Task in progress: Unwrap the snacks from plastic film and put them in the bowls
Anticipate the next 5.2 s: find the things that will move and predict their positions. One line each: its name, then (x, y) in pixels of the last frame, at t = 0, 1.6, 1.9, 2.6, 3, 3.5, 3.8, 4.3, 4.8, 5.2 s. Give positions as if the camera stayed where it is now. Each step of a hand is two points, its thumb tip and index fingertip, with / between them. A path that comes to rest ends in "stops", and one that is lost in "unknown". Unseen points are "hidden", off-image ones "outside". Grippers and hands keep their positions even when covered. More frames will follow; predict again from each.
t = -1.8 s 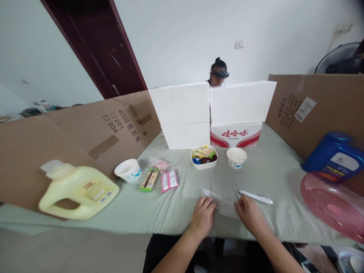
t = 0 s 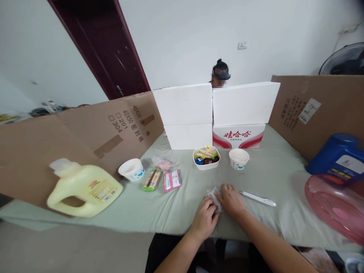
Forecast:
pink wafer packets: (172, 180) (172, 180) (172, 180) (173, 179) (192, 182) (221, 205) (219, 205) stops
clear plastic film wrapper: (172, 180) (172, 180) (172, 180) (173, 179) (192, 182) (221, 205) (220, 205) (218, 203) (219, 203) (200, 201)
white utility knife: (259, 199) (259, 199) (259, 199) (244, 195) (250, 196) (251, 196) (248, 197) (228, 205) (263, 209) (265, 210)
left hand: (217, 213)/(220, 210) (212, 210)/(214, 209) (212, 211)/(214, 208) (179, 191)/(179, 174) (186, 177)/(191, 179) (218, 208)/(225, 204) (222, 223)/(227, 209) (219, 225)/(224, 210) (218, 213)/(220, 213) (187, 201)/(184, 202)
right hand: (217, 194)/(221, 191) (226, 161)/(233, 163) unknown

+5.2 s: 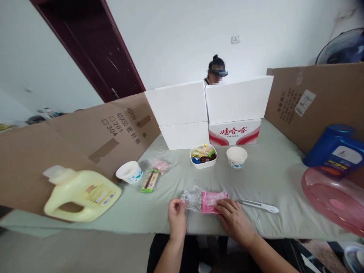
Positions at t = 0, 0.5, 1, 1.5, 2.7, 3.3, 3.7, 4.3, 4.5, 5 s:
pink wafer packets: (214, 202) (214, 202) (216, 203) (215, 203) (214, 205) (207, 209) (208, 213) (192, 160) (200, 141) (206, 148)
clear plastic film wrapper: (196, 199) (208, 201) (215, 202) (214, 219) (206, 194) (206, 217) (204, 226) (199, 206) (203, 206) (203, 206)
left hand: (184, 200)/(182, 202) (206, 205)/(209, 201) (202, 203)/(203, 197) (198, 237)/(201, 234) (210, 202)/(209, 190) (205, 217)/(206, 199) (205, 223)/(208, 197) (192, 165)/(187, 159) (197, 145)/(197, 140) (204, 155)/(204, 144)
right hand: (220, 214)/(213, 207) (226, 213)/(220, 208) (240, 202)/(241, 198) (257, 239)/(244, 240) (222, 194)/(219, 189) (222, 194)/(218, 190) (221, 195)/(218, 192) stops

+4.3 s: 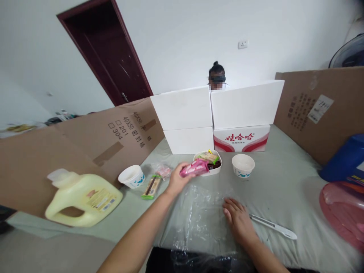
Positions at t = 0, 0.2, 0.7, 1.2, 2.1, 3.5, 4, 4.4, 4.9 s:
pink wafer packets: (195, 168) (204, 148) (211, 155) (215, 153) stops
clear plastic film wrapper: (201, 220) (205, 220) (205, 220) (210, 225) (213, 231) (213, 213) (210, 213) (209, 216) (208, 208)
left hand: (194, 174)/(190, 167) (201, 152)/(201, 146) (208, 162)/(208, 151) (196, 220)/(198, 215) outside/(189, 251) (203, 215)/(206, 207) (216, 230)/(217, 205) (189, 235)/(191, 210) (179, 212)/(182, 213)
right hand: (224, 210)/(221, 206) (224, 210)/(221, 207) (225, 209)/(221, 206) (229, 218)/(226, 207) outside/(248, 243) (235, 209)/(236, 201) (215, 221)/(212, 202) (233, 240)/(228, 214) (237, 215)/(233, 216)

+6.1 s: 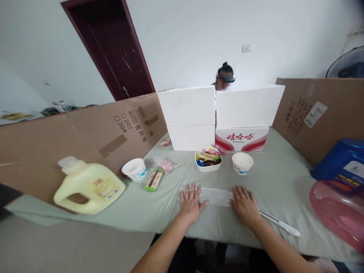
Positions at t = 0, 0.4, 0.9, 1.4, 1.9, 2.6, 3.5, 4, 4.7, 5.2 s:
clear plastic film wrapper: (216, 197) (209, 195) (204, 195) (209, 193) (211, 193) (220, 200) (222, 192) (220, 195) (241, 160) hidden
left hand: (206, 201)/(200, 186) (222, 212)/(220, 197) (225, 204)/(226, 204) (218, 207)/(219, 210) (221, 216)/(221, 207) (216, 212)/(215, 209) (217, 190)/(217, 186) (218, 200)/(218, 189) stops
right hand: (232, 199)/(233, 189) (238, 197)/(237, 197) (231, 190)/(225, 188) (226, 204)/(225, 203) (225, 205)/(224, 201) (227, 211)/(226, 216) (223, 200)/(219, 190) (224, 193)/(221, 191) (243, 158)/(243, 156) (233, 161)/(235, 159)

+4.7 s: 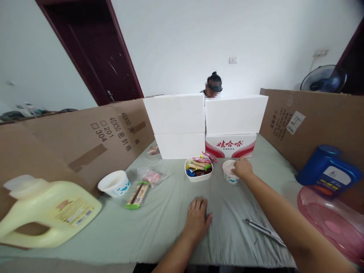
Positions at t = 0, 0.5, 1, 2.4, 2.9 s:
pink wafer packets: (208, 157) (208, 157) (203, 157) (200, 159) (198, 159)
right hand: (233, 166)/(233, 164) (224, 170)/(225, 167) (207, 154)/(208, 154) (195, 179)/(192, 178) (198, 183)/(197, 183)

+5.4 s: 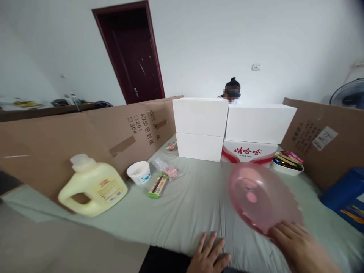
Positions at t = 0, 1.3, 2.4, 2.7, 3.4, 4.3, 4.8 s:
white utility knife: hidden (288, 249) (288, 249) (288, 249) (254, 225) (291, 250) (291, 250)
small pale pink snack in film: (171, 171) (191, 178) (229, 223) (233, 219) stops
left hand: (221, 262)/(229, 256) (195, 181)/(194, 178) (228, 227)/(226, 210) (243, 240)/(247, 222) (235, 238)/(241, 223) (216, 215)/(214, 212) (224, 223)/(224, 210)

